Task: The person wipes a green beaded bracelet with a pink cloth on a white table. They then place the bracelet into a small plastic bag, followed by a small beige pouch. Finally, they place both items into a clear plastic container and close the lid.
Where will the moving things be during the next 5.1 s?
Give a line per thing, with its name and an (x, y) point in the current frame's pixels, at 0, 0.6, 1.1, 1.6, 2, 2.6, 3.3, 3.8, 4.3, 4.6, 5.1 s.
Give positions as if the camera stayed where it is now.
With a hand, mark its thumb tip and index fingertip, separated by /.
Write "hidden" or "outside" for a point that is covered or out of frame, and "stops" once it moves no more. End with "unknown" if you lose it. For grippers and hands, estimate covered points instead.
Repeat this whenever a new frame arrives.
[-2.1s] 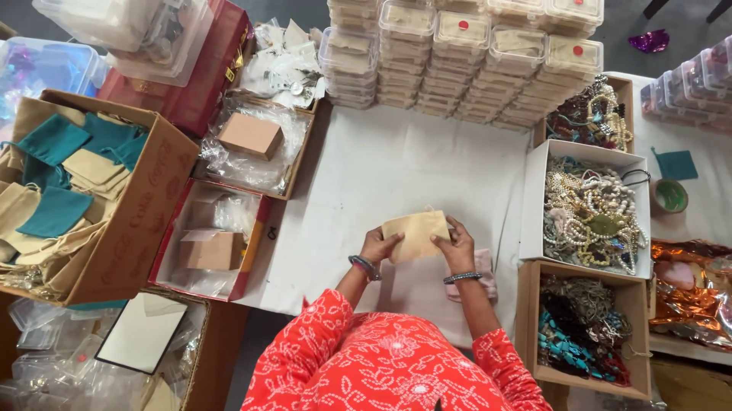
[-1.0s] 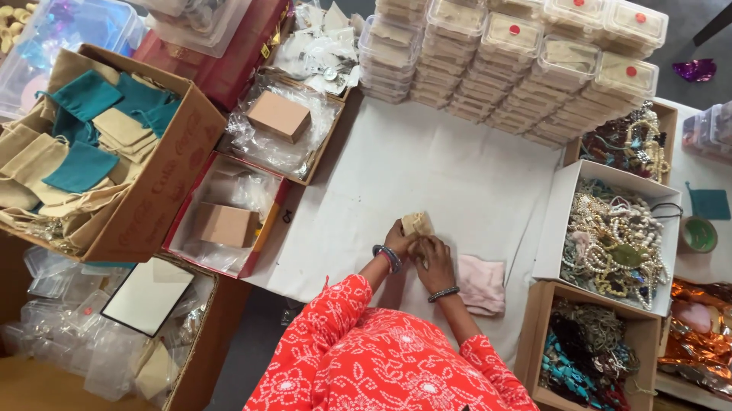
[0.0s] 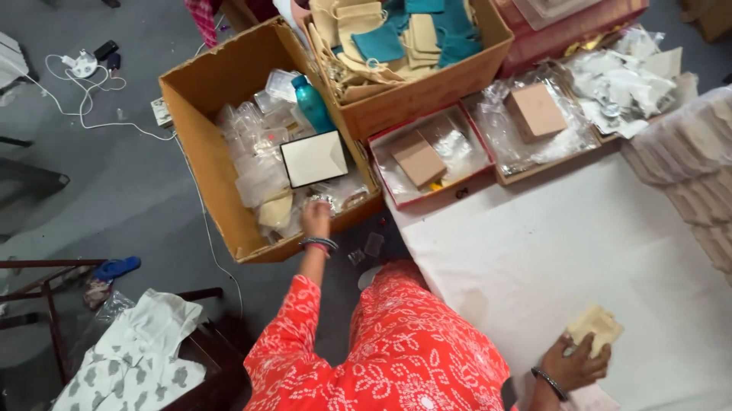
beige drawstring pouch: (595, 329) (600, 367) stops
pink cloth: (589, 398) (589, 398) (589, 398) outside outside (618, 358) (591, 303) (593, 306) (590, 306) (568, 312) (566, 313)
clear hinged plastic container with red dot: hidden hidden hidden (320, 197) (546, 312) (560, 313) (555, 310) (560, 313) (553, 311) (571, 317) (571, 317)
left hand: (325, 202)/(328, 202) (330, 196)/(329, 183) unknown
right hand: (569, 336)/(592, 337) (546, 346)/(574, 355) (518, 383)/(547, 394) (549, 396)/outside outside (600, 368)/(626, 364) (572, 321)/(581, 306) (570, 322)/(576, 304) (566, 320)/(571, 303) (547, 324)/(553, 307) (542, 323)/(550, 307)

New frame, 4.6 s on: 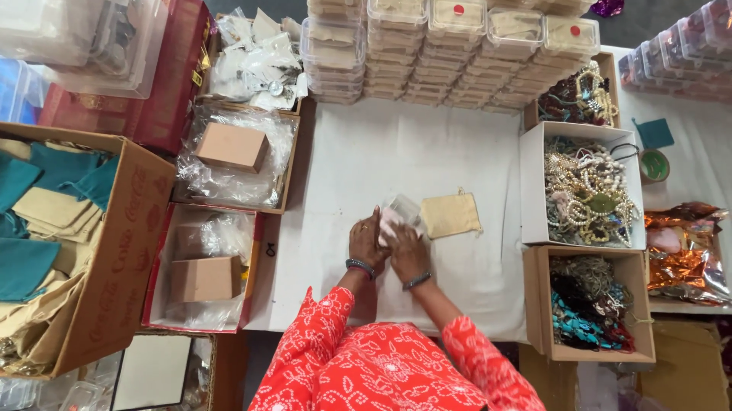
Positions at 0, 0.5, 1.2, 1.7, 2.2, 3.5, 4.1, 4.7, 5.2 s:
pink cloth: (390, 225) (391, 226) (436, 242) (411, 238) (387, 243) (427, 237) (411, 260) (451, 240) (407, 262)
clear hinged plastic container with red dot: (400, 217) (401, 217) (399, 218) (396, 241) (385, 235) (400, 238) (393, 241) (395, 232) (401, 233)
left hand: (390, 247)/(375, 205) (391, 248)/(375, 207) (395, 234)/(383, 212) (398, 244)/(390, 226) (376, 228)/(394, 228) (390, 220)/(399, 234) (383, 223)/(388, 230) (384, 222)/(394, 232) (396, 221)/(415, 231)
right hand: (394, 243)/(384, 229) (393, 246)/(383, 231) (432, 256)/(433, 236) (414, 254)/(411, 231) (397, 265)/(388, 239) (427, 243)/(431, 227) (422, 266)/(417, 248) (445, 253)/(446, 234) (406, 274)/(404, 264)

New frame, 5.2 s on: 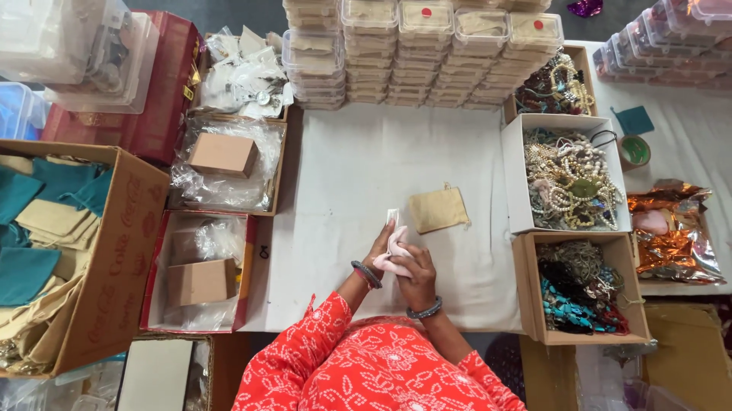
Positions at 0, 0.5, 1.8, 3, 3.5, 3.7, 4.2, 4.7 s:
pink cloth: (395, 252) (398, 215) (490, 240) (479, 230) (474, 222) (405, 210) (386, 225) (383, 231)
clear hinged plastic container with red dot: (392, 231) (391, 240) (390, 229) (382, 232) (392, 227) (394, 226) (397, 219) (391, 216)
left hand: (387, 219)/(407, 228) (382, 223)/(404, 221) (385, 222)/(381, 210) (364, 214)/(374, 217) (370, 210)/(379, 207) (382, 217)/(393, 219) (376, 217)/(388, 219) (375, 214)/(380, 216)
right hand: (396, 267)/(393, 256) (397, 231)/(399, 212) (417, 246)/(427, 230) (459, 234)/(481, 215) (469, 231)/(474, 217) (410, 228)/(412, 208) (395, 239)/(391, 217) (396, 235)/(385, 221)

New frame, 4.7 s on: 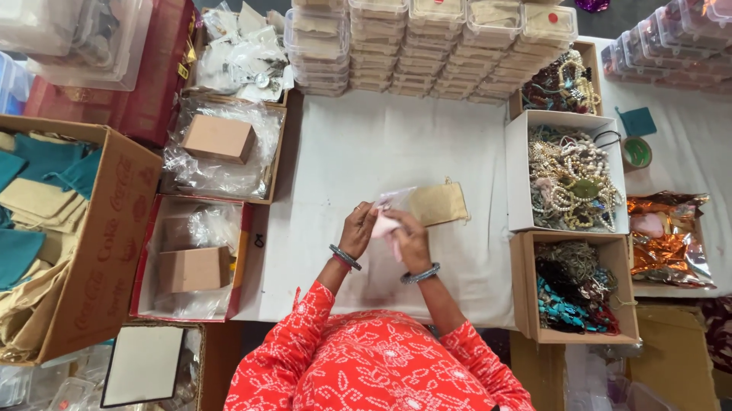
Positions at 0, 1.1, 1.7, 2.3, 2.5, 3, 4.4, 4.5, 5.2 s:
pink cloth: (385, 226) (385, 241) (384, 248) (388, 238) (391, 231) (380, 236) (381, 246) (384, 245) (387, 238)
left hand: (378, 208)/(383, 210) (373, 208)/(383, 195) (371, 209)/(382, 200) (374, 205)/(384, 205) (376, 206)/(386, 203) (370, 202)/(380, 200) (364, 205)/(373, 208) (363, 205)/(373, 211) (368, 211)/(379, 206)
right hand: (398, 230)/(388, 215) (386, 245)/(383, 226) (387, 242)/(382, 228) (397, 246)/(388, 228) (394, 241)/(393, 220) (384, 246)/(375, 228) (387, 255)/(374, 246) (391, 251)/(376, 240) (389, 233)/(390, 221)

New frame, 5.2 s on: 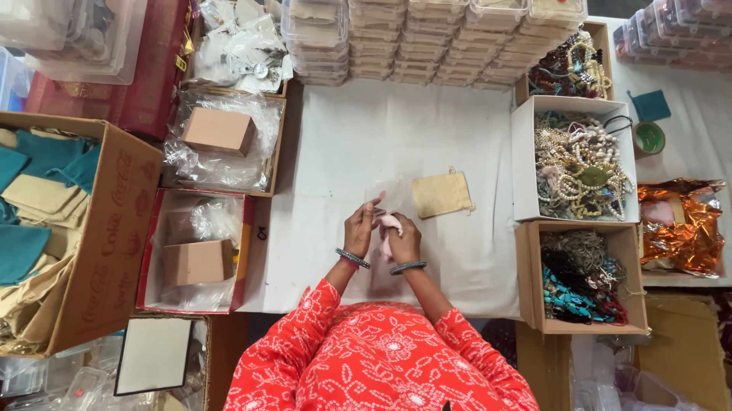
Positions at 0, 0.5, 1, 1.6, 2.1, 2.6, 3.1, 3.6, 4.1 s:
pink cloth: (389, 229) (376, 244) (382, 253) (417, 223) (407, 229) (419, 224) (411, 220) (413, 227) (376, 256)
left hand: (370, 203)/(381, 198) (362, 196)/(375, 192) (373, 204)/(383, 196) (360, 198)/(369, 194) (383, 204)/(387, 191) (372, 199)/(375, 189) (364, 202)/(375, 206) (361, 214)/(367, 216) (375, 224)/(382, 225)
right hand: (391, 225)/(392, 212) (374, 245)/(366, 236) (378, 242)/(378, 237) (422, 216)/(418, 210) (412, 211)/(400, 203) (432, 204)/(416, 200) (409, 217)/(411, 204) (410, 228)/(418, 210) (382, 263)/(375, 248)

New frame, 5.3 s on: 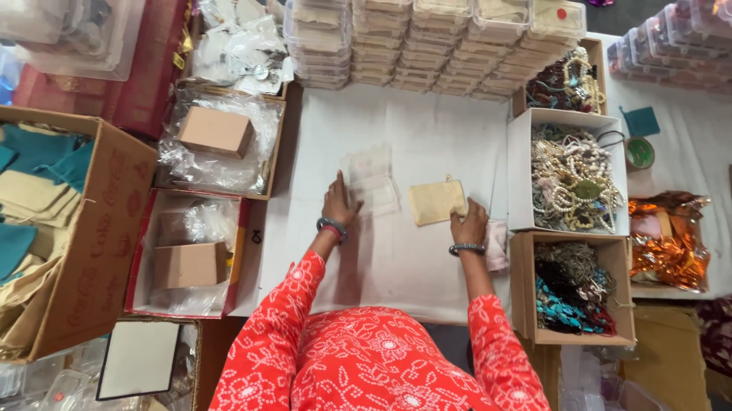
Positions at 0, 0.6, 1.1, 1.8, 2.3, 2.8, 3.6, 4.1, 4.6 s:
beige drawstring pouch: (437, 202) (432, 202) (414, 221) (389, 223) (398, 230) (426, 198) (377, 210) stops
left hand: (360, 201)/(335, 170) (375, 230)/(361, 207) (375, 205)/(411, 211) (390, 222)/(398, 215) (390, 216)/(397, 217) (371, 208)/(356, 195) (359, 229)/(357, 217) (360, 231)/(353, 212) (369, 224)/(371, 213)
right hand: (452, 210)/(468, 197) (446, 203)/(456, 198) (434, 212)/(437, 204) (388, 253)/(391, 234) (407, 243)/(412, 231) (439, 210)/(444, 201) (390, 214)/(394, 209) (386, 209)/(393, 203) (387, 219)/(391, 202)

